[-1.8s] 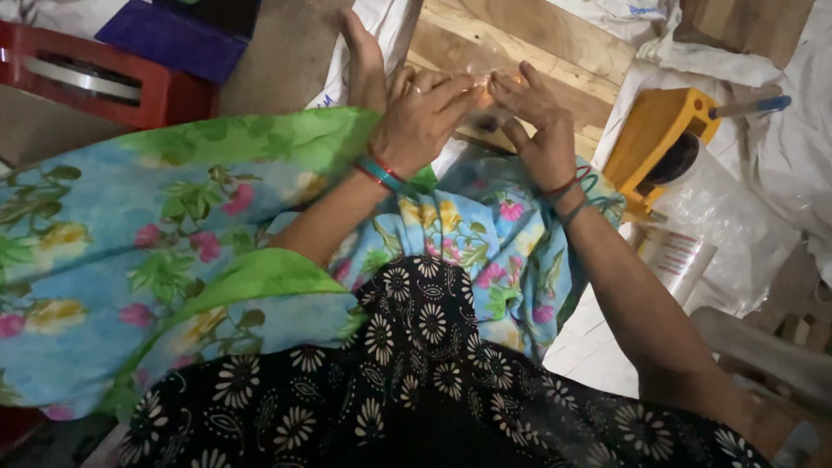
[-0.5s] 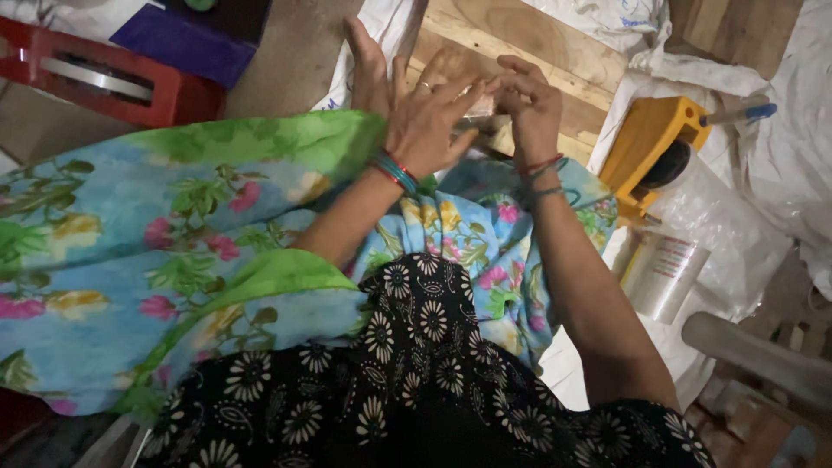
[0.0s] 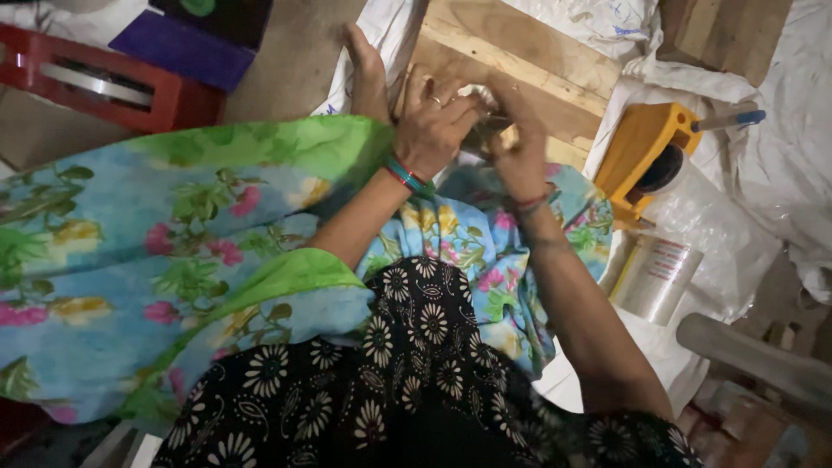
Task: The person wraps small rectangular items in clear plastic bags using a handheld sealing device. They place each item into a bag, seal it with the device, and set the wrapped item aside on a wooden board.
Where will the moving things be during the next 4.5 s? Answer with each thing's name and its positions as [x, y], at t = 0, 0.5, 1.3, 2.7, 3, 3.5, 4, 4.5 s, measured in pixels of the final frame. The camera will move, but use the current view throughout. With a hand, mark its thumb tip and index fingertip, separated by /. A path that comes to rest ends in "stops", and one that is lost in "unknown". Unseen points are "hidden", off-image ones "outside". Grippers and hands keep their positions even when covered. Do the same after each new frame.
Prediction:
small orange box in clear plastic wrap: [476, 107] [472, 107] [473, 104] [490, 98] stops
left hand: [472, 115]/[479, 106] [463, 98]/[465, 87] [467, 92]/[470, 80] [469, 113]/[474, 103] [471, 112]/[481, 103] stops
right hand: [491, 132]/[494, 82] [485, 103]/[485, 87] [486, 97]/[485, 95] [663, 245]/[665, 242] [691, 232]/[656, 230] [650, 231]/[653, 229] [655, 230]/[653, 230] [671, 244]/[673, 245]

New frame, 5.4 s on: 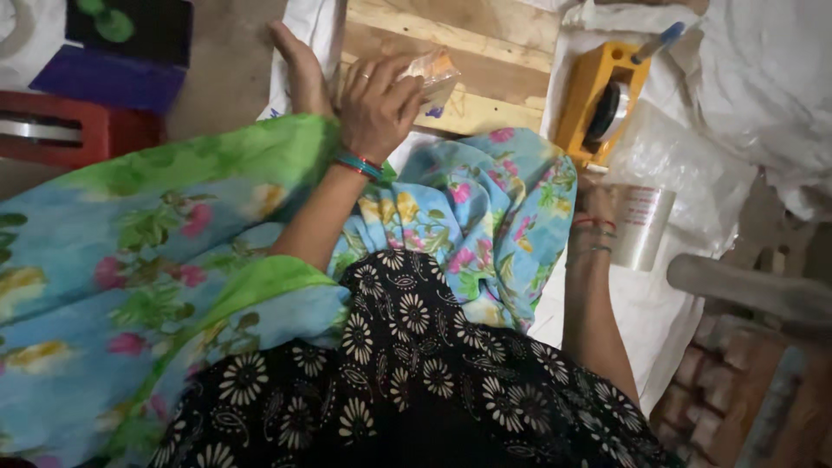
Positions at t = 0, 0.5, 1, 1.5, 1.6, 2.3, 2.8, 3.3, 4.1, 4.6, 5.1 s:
small orange box in clear plastic wrap: [429, 81] [431, 81] [431, 83] [427, 84] [429, 83] [426, 85] [431, 96] [416, 79] [410, 80] [414, 77] [412, 68]
left hand: [416, 95]/[412, 88] [418, 95]/[416, 87] [422, 103]/[419, 93] [418, 104]/[424, 87] [415, 100]/[424, 84] [408, 121]/[408, 67] [410, 122]/[407, 89] [395, 105]/[351, 49] [393, 97]/[348, 47] [395, 98]/[396, 72] [403, 111]/[362, 49]
right hand: [573, 181]/[570, 182] [546, 202]/[547, 204] [463, 82]/[461, 99] [444, 101]/[445, 103] [444, 109]/[448, 104] [483, 107]/[494, 103] [621, 158]/[612, 158] [618, 183]/[618, 187] [539, 95]/[534, 94] [416, 103]/[433, 92] [418, 114]/[444, 113]

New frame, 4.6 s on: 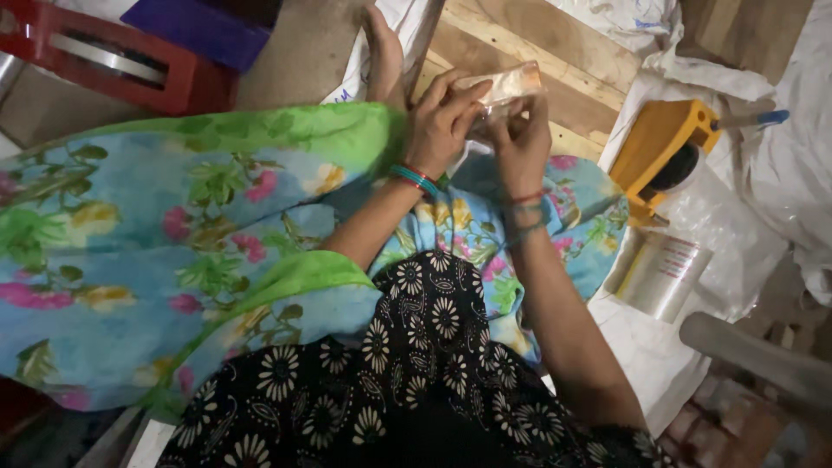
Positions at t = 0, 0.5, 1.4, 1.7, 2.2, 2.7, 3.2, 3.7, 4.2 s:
small orange box in clear plastic wrap: [501, 91] [500, 82] [483, 96] [487, 100] [484, 109] [487, 114] [493, 116] [493, 107] [485, 98]
left hand: [477, 108]/[486, 83] [479, 121]/[458, 53] [466, 68]/[456, 55] [459, 54]/[456, 42] [471, 83]/[465, 77] [475, 78]/[465, 78] [474, 79]/[468, 75] [478, 76]/[469, 74] [458, 57]/[457, 57]
right hand: [493, 117]/[514, 110] [483, 125]/[509, 129] [481, 138]/[510, 89] [480, 136]/[508, 87] [481, 145]/[500, 104] [480, 141]/[497, 104] [486, 143]/[504, 106] [486, 137]/[502, 100] [482, 135]/[501, 90]

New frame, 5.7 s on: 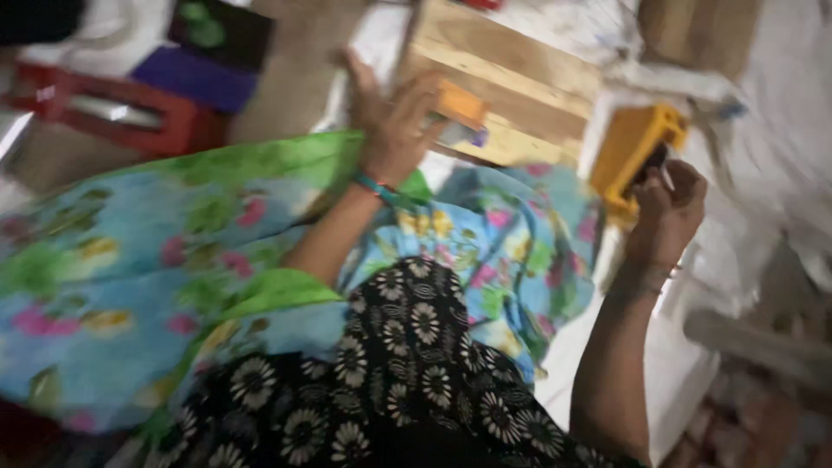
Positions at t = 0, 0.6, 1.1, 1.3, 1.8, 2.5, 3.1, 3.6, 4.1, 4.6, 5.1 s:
left hand: [440, 122]/[433, 93] [444, 119]/[438, 93] [439, 118]/[434, 98] [430, 107]/[430, 96] [430, 98]/[417, 60] [427, 106]/[429, 71] [463, 133]/[441, 86] [458, 149]/[458, 98] [440, 142]/[448, 105] [443, 143]/[447, 110] [435, 147]/[421, 98]
right hand: [649, 186]/[676, 165] [662, 192]/[655, 194] [638, 225]/[639, 227] [633, 223]/[626, 223] [467, 98]/[460, 97] [465, 110]/[498, 103] [466, 164]/[474, 126] [484, 178]/[479, 123] [578, 171]/[594, 142] [650, 203]/[646, 199] [624, 233]/[625, 238]

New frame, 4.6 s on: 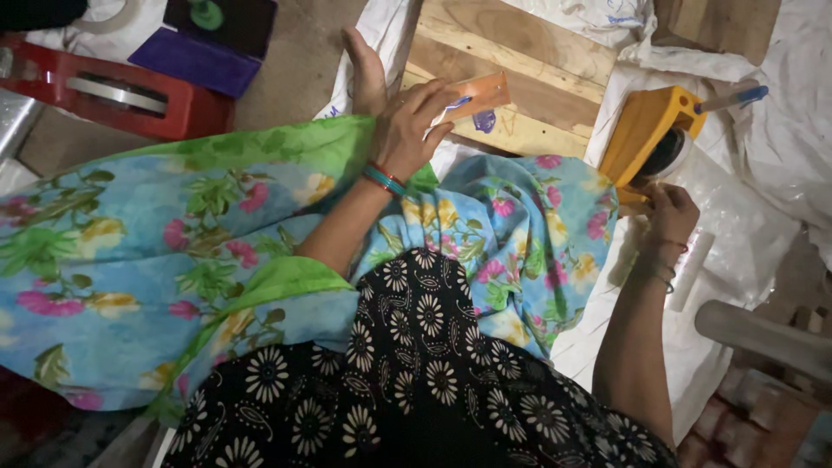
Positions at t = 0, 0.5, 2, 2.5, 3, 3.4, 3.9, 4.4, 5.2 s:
small orange box in clear plastic wrap: [468, 97] [465, 98] [470, 84] [445, 105] [439, 104] [449, 102] [456, 106] [469, 100] [470, 109]
left hand: [449, 126]/[453, 91] [440, 131]/[426, 79] [437, 113]/[445, 81] [442, 100]/[423, 64] [419, 71]/[414, 64] [439, 98]/[431, 61] [437, 124]/[434, 84] [442, 129]/[452, 80] [442, 101]/[447, 91]
right hand: [660, 188]/[656, 184] [633, 219]/[633, 224] [458, 120]/[472, 122] [437, 149]/[461, 89] [436, 151]/[455, 94] [446, 138]/[471, 84] [694, 180]/[710, 171] [669, 181]/[666, 179] [622, 207]/[615, 208]

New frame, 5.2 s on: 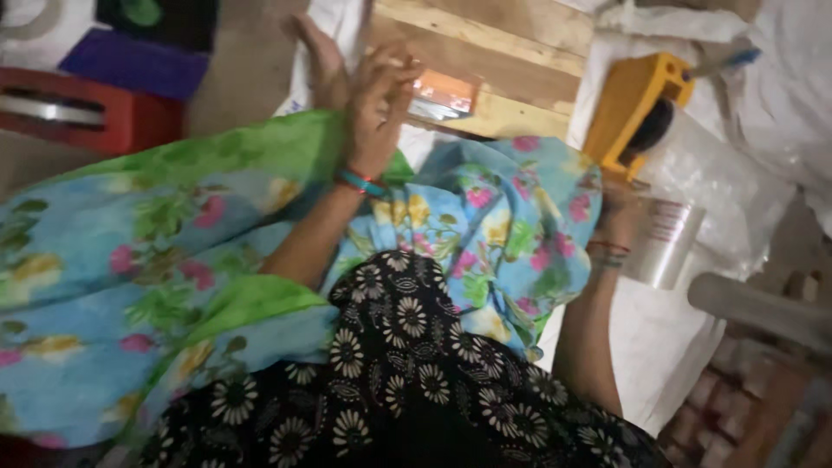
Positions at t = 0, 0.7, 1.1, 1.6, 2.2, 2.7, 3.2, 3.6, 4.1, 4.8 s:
small orange box in clear plastic wrap: [439, 96] [417, 98] [435, 100] [435, 94] [427, 71] [429, 108] [433, 103] [427, 89] [425, 86] [419, 96]
left hand: [410, 89]/[414, 79] [406, 92]/[382, 38] [415, 97]/[415, 53] [416, 123]/[392, 66] [428, 132]/[400, 88] [420, 131]/[432, 90] [420, 125]/[434, 96] [412, 116]/[424, 87] [415, 114]/[424, 85] [411, 115]/[414, 68]
right hand: [603, 186]/[596, 187] [407, 75]/[429, 63] [456, 94]/[482, 82] [434, 123]/[444, 74] [448, 123]/[448, 86] [513, 119]/[528, 70] [639, 176]/[639, 170] [643, 190]/[645, 192] [584, 181]/[585, 185] [433, 85]/[444, 80]

